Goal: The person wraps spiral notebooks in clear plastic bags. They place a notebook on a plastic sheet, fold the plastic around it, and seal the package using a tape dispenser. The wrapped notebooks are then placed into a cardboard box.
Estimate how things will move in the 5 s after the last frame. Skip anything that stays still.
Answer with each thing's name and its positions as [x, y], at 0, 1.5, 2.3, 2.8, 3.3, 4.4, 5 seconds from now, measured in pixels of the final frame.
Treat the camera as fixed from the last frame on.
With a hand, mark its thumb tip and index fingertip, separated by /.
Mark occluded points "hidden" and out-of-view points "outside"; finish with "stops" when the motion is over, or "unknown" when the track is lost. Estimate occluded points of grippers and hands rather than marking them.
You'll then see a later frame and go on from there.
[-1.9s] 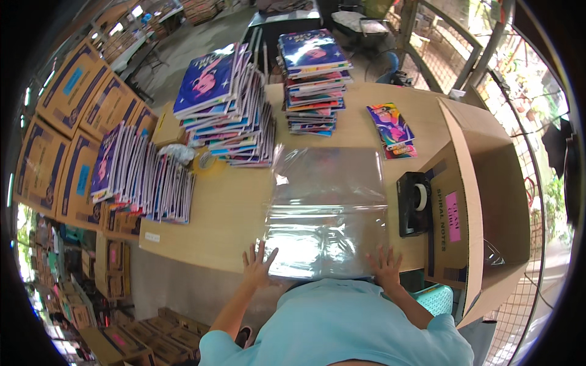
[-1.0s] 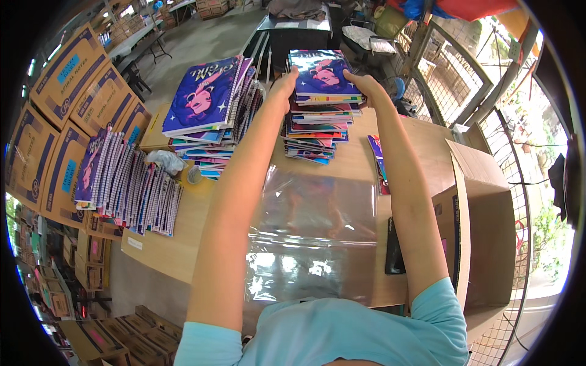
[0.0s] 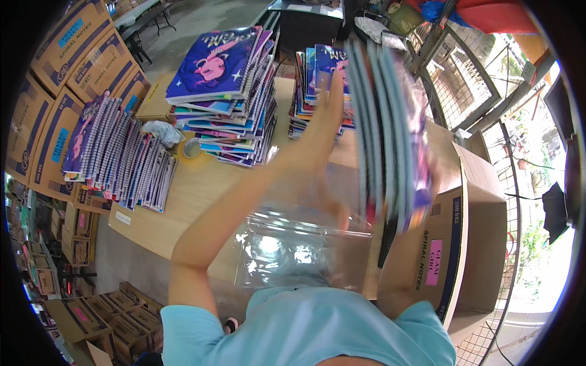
bundle of spiral notebooks: [389, 137] [318, 233] [313, 230] [319, 251] [312, 234] stops
left hand: [373, 182]/[367, 100] [306, 251]/[294, 220] [283, 226]/[294, 229] [290, 256]/[304, 258] [288, 245]/[301, 248] [289, 271]/[293, 262] [257, 237]/[246, 219]
right hand: [430, 159]/[403, 144] [323, 245]/[343, 225] [311, 205]/[317, 202] [312, 228]/[320, 214] [302, 219]/[311, 206] [314, 281]/[314, 265] [366, 248]/[367, 248]

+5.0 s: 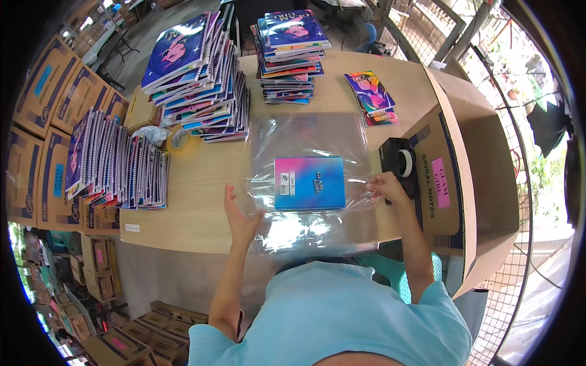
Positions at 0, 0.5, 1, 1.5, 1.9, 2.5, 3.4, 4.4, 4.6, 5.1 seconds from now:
left hand: [254, 199]/[239, 184] [295, 227]/[287, 209] [328, 227]/[328, 207] [325, 225]/[328, 205] [323, 221]/[318, 197] [327, 222]/[321, 202] [316, 210]/[309, 188] [279, 204]/[257, 184] [297, 212]/[296, 194] [297, 212]/[296, 196]
right hand: [367, 188]/[368, 187] [366, 183]/[368, 185] [310, 126]/[311, 125] [311, 126]/[310, 119] [311, 131]/[305, 129] [310, 194]/[305, 189] [309, 201]/[309, 198] [309, 213]/[308, 191] [312, 209]/[307, 195] [365, 210]/[359, 201]

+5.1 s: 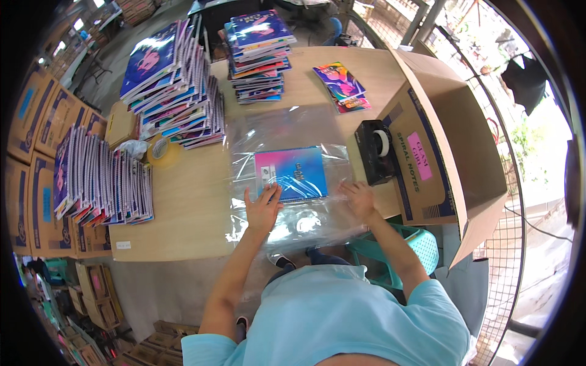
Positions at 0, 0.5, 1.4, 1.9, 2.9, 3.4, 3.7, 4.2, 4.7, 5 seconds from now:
bundle of spiral notebooks: [291, 175] [289, 174] [289, 175] [289, 174] [295, 174] [286, 186] [288, 188] [291, 183] [290, 187] [287, 182]
clear plastic sheet: [291, 178] [292, 176] [290, 178] [289, 176] [293, 174] [284, 187] [286, 188] [289, 183] [290, 187] [287, 184]
left hand: [281, 206]/[279, 190] [279, 204]/[278, 188] [282, 204]/[280, 189] [288, 210]/[286, 187] [301, 213]/[256, 193] [292, 203]/[265, 190] [285, 203]/[272, 190] [277, 208]/[278, 191] [287, 226]/[279, 183] [289, 222]/[279, 177]
right hand: [348, 194]/[341, 187] [385, 166]/[385, 169] [295, 191]/[303, 161] [297, 195]/[311, 158] [310, 185]/[320, 156] [303, 202]/[295, 181] [309, 191]/[302, 174] [327, 199]/[326, 185] [297, 220]/[295, 167] [298, 219]/[289, 169]

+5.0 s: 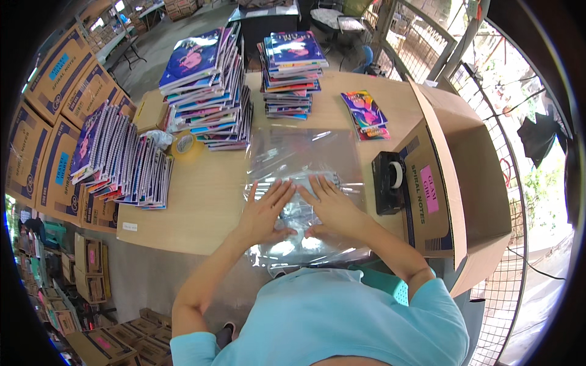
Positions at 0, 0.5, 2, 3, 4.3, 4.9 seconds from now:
left hand: [297, 232]/[296, 189] [286, 236]/[299, 196] [307, 233]/[318, 200] [314, 220]/[312, 194] [314, 221]/[311, 195] [309, 198]/[301, 164]
right hand: [307, 231]/[307, 182] [356, 150]/[346, 134] [314, 196]/[314, 194] [354, 109]/[356, 100] [313, 196]/[322, 140] [323, 205]/[320, 187]

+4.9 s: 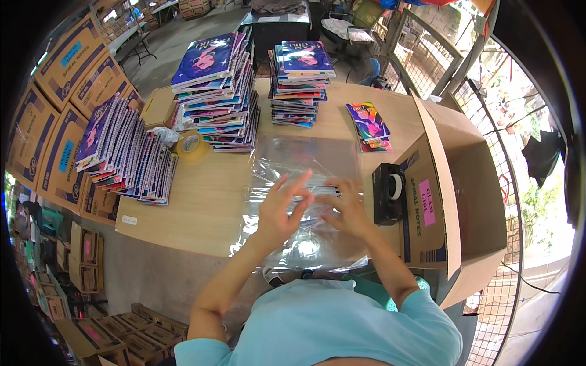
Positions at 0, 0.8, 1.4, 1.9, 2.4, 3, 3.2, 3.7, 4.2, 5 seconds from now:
bundle of spiral notebooks: [309, 199] [306, 193] [306, 193] [309, 200] [315, 196] [312, 195] [309, 196] [312, 197] [319, 194] [303, 214]
clear plastic sheet: [308, 201] [305, 194] [306, 194] [308, 201] [314, 196] [311, 196] [309, 198] [312, 199] [319, 192] [301, 214]
left hand: [310, 204]/[305, 170] [290, 198]/[286, 179] [293, 201]/[295, 197] [290, 206]/[306, 176] [299, 211]/[309, 184] [297, 210]/[307, 182] [297, 211]/[307, 182] [314, 213]/[316, 181] [290, 210]/[262, 178] [269, 218]/[263, 176]
right hand: [322, 212]/[321, 194] [322, 193]/[328, 187] [314, 210]/[311, 205] [315, 223]/[307, 215] [397, 209]/[397, 212] [389, 229]/[387, 232] [342, 223]/[340, 227] [305, 213]/[313, 217] [327, 222]/[339, 195] [345, 241]/[362, 197]

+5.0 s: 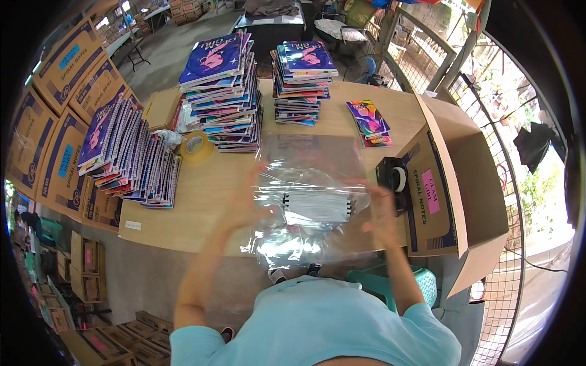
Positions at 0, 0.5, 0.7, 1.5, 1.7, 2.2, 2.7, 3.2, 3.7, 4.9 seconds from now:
bundle of spiral notebooks: [317, 207] [319, 203] [316, 203] [316, 201] [316, 200] [319, 199] [316, 197] [309, 195] [314, 202] [324, 200]
left hand: [283, 213]/[276, 172] [290, 208]/[300, 183] [279, 198]/[287, 197] [309, 235]/[295, 205] [319, 244]/[317, 211] [295, 253]/[322, 216] [287, 243]/[328, 219] [292, 239]/[331, 218] [300, 234]/[318, 207] [286, 240]/[315, 210]
right hand: [358, 231]/[370, 188] [334, 245]/[352, 178] [309, 241]/[322, 179] [332, 239]/[330, 237] [336, 249]/[333, 244] [353, 190]/[344, 188] [320, 204]/[317, 196] [315, 202]/[312, 183] [313, 194]/[328, 140] [390, 216]/[390, 210]

